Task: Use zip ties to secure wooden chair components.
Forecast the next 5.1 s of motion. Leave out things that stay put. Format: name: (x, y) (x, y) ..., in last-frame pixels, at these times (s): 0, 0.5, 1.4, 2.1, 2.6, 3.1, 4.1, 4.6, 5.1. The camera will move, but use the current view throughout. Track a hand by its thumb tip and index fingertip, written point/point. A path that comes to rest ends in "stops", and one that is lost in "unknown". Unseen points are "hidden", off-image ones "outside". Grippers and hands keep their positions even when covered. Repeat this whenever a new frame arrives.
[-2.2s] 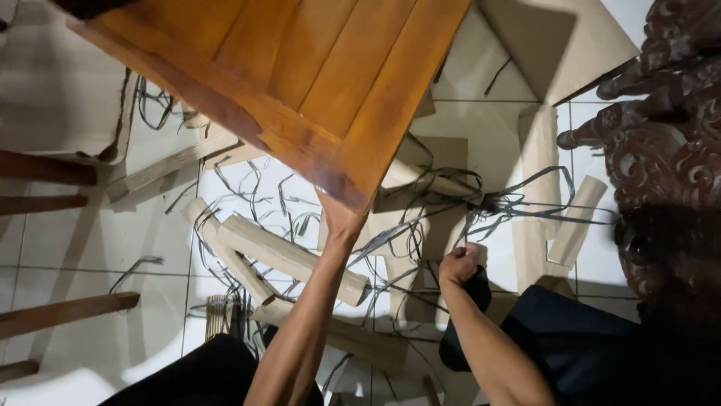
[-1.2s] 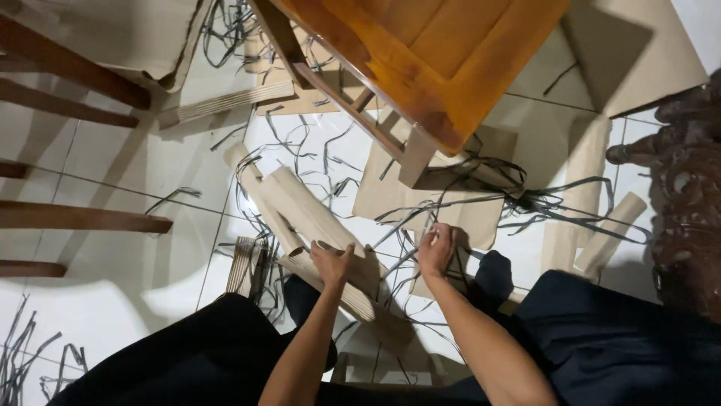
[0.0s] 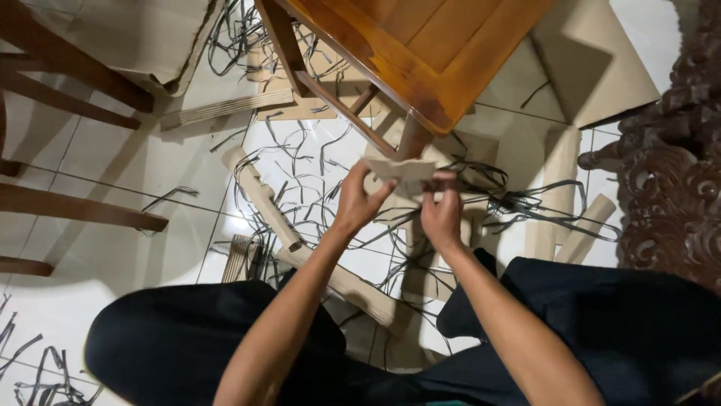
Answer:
folded cardboard sleeve: (400, 175) (411, 153) (409, 153) (407, 136) (409, 136) (409, 135) (408, 138) (414, 142) (414, 154)
black plastic tie: hidden hidden hidden hidden hidden hidden (379, 216) (408, 167) (454, 182)
left hand: (396, 186)/(383, 166) (403, 153)/(392, 144) (411, 184)/(395, 163) unknown
right hand: (420, 185)/(429, 178) (426, 169)/(436, 160) (393, 160)/(410, 161) (394, 151)/(414, 154) (401, 152)/(417, 159) (400, 145)/(418, 152) (415, 160)/(425, 165) (422, 160)/(415, 168) (526, 152)/(517, 153)

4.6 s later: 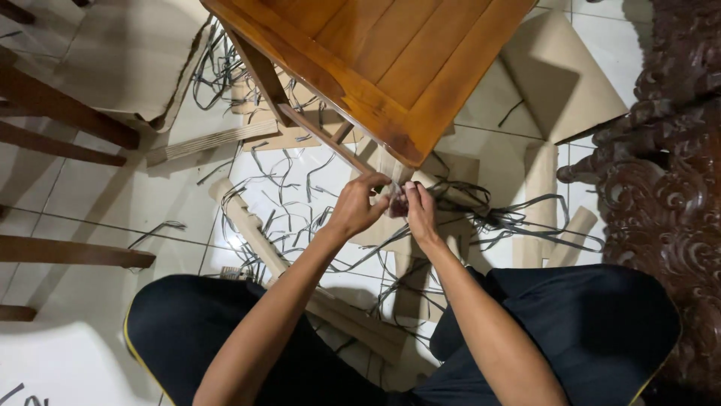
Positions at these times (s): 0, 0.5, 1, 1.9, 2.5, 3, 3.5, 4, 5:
folded cardboard sleeve: (393, 176) (391, 194) (392, 184) (394, 195) (401, 200) (399, 194) stops
black plastic tie: (392, 194) (437, 207) (400, 175) (366, 157) (369, 180) (387, 191) (389, 192) (382, 185) (393, 180)
left hand: (388, 197)/(390, 182) (398, 178)/(379, 176) (410, 176)/(385, 171) (375, 154)/(381, 153) (384, 168)/(380, 172) (385, 190)/(383, 190) (391, 203)/(388, 206) (398, 205)/(393, 209) (393, 185)/(385, 185)
right hand: (406, 186)/(400, 193) (504, 175)/(496, 176) (404, 175)/(411, 166) (391, 184)/(403, 163) (390, 173)/(408, 170) (404, 195)/(392, 181) (399, 185)/(396, 177) (393, 184)/(386, 176) (406, 185)/(394, 182)

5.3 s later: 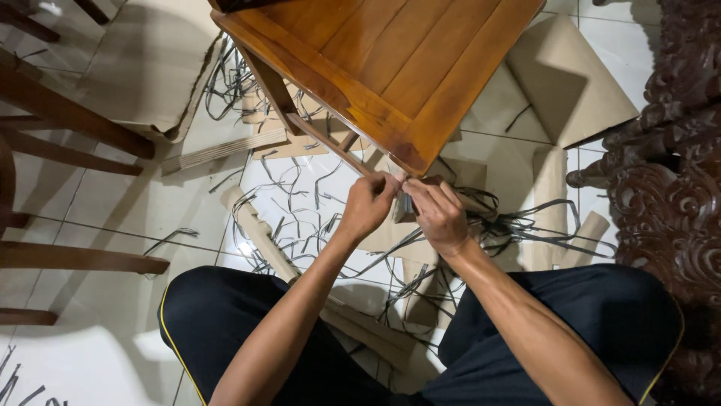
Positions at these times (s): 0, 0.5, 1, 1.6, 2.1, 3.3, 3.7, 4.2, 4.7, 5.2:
left hand: (398, 182)/(398, 196) (394, 183)/(395, 181) (367, 161)/(367, 165) (370, 161)/(370, 164) (401, 179)/(395, 185) (400, 184)/(398, 183) (397, 183)/(394, 184) (403, 183)/(401, 181) (396, 175)/(390, 176) (362, 198)/(356, 193)
right hand: (409, 186)/(400, 187) (421, 185)/(417, 186) (435, 183)/(431, 183) (407, 176)/(413, 189) (419, 182)/(415, 183) (407, 184)/(401, 192) (408, 185)/(403, 190) (411, 178)/(405, 190) (421, 181)/(413, 190) (443, 197)/(435, 193)

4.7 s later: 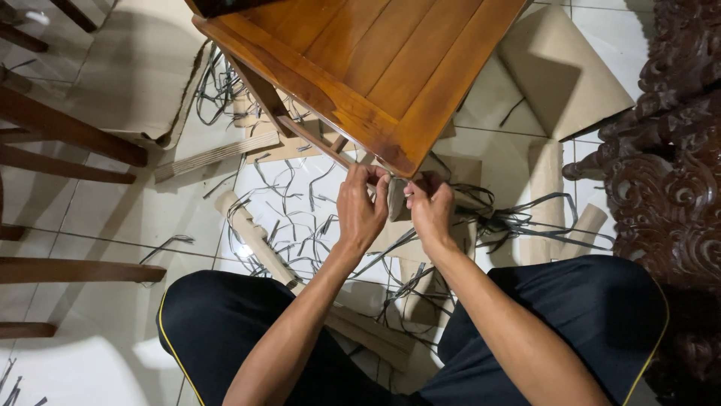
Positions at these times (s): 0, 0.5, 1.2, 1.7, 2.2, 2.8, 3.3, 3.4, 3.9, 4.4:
black plastic tie: hidden hidden hidden hidden hidden (406, 266) (456, 177) (437, 168) (376, 158) (369, 175)
small cutter knife: hidden hidden (387, 283) hidden hidden (382, 259) hidden hidden hidden hidden
left hand: (389, 175)/(383, 177) (357, 197)/(351, 192) (388, 287)/(389, 285) (323, 264)/(315, 255) (321, 258)/(313, 243) (389, 270)/(391, 265) (353, 233)/(348, 216) (361, 207)/(360, 186) (384, 158)/(388, 156) (365, 171)/(365, 174)
right hand: (416, 180)/(407, 189) (439, 195)/(431, 190) (406, 267)/(396, 249) (557, 201)/(553, 191) (586, 228)/(604, 226) (401, 272)/(388, 257) (457, 185)/(453, 189) (447, 158)/(447, 164) (426, 152)/(427, 151) (429, 183)/(425, 172)

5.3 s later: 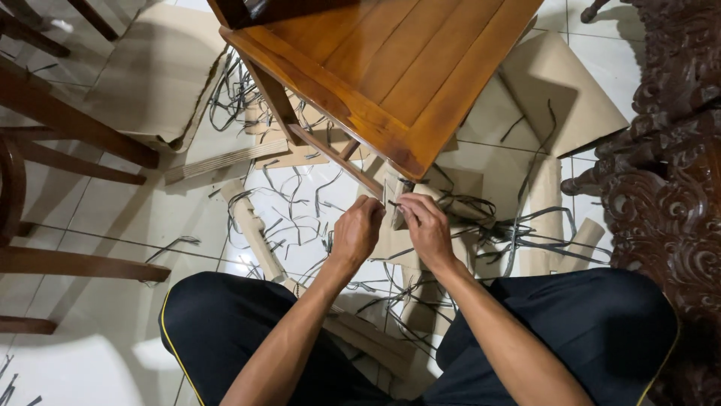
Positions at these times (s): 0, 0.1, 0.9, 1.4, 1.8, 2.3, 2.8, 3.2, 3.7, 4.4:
black plastic tie: (393, 204) (391, 198) (392, 200) (398, 201) (399, 199) (402, 195) (402, 193) (400, 191) (400, 191) (398, 197)
left hand: (382, 212)/(380, 214) (385, 214)/(383, 216) (389, 205)/(391, 197) (395, 196)/(391, 208) (396, 199)/(396, 197) (375, 189)/(373, 191) (374, 183)/(371, 185) (376, 181)/(373, 181) (395, 193)/(391, 195) (394, 194)/(397, 197)
right hand: (402, 204)/(395, 200) (400, 203)/(394, 199) (403, 207)/(391, 203) (406, 207)/(397, 203) (404, 202)/(403, 201) (422, 202)/(413, 212) (415, 201)/(421, 192) (413, 198)/(405, 201) (413, 194)/(404, 199) (403, 203)/(392, 206)

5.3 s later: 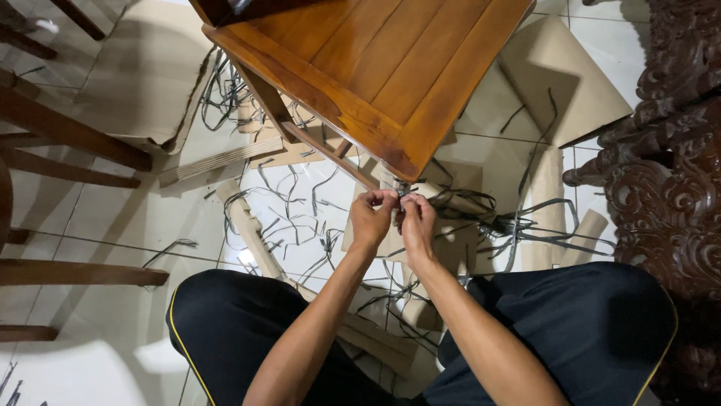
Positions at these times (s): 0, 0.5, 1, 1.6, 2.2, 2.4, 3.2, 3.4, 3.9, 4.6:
black plastic tie: (400, 197) (403, 195) (403, 198) (403, 192) (402, 192) (404, 189) (409, 184) stops
left hand: (397, 196)/(394, 197) (398, 200)/(399, 194) (400, 200)/(395, 200) (387, 192)/(389, 191) (377, 197)/(375, 192) (355, 225)/(353, 219) (364, 279)/(362, 266) (367, 282)/(364, 266) (359, 278)/(362, 270) (414, 255)/(417, 252)
right hand: (403, 195)/(399, 201) (403, 192)/(403, 199) (403, 193)/(402, 203) (414, 194)/(407, 199) (418, 194)/(410, 197) (418, 195)/(411, 198) (416, 215)/(409, 217) (414, 219)/(407, 219) (412, 222)/(407, 224) (428, 215)/(419, 213)

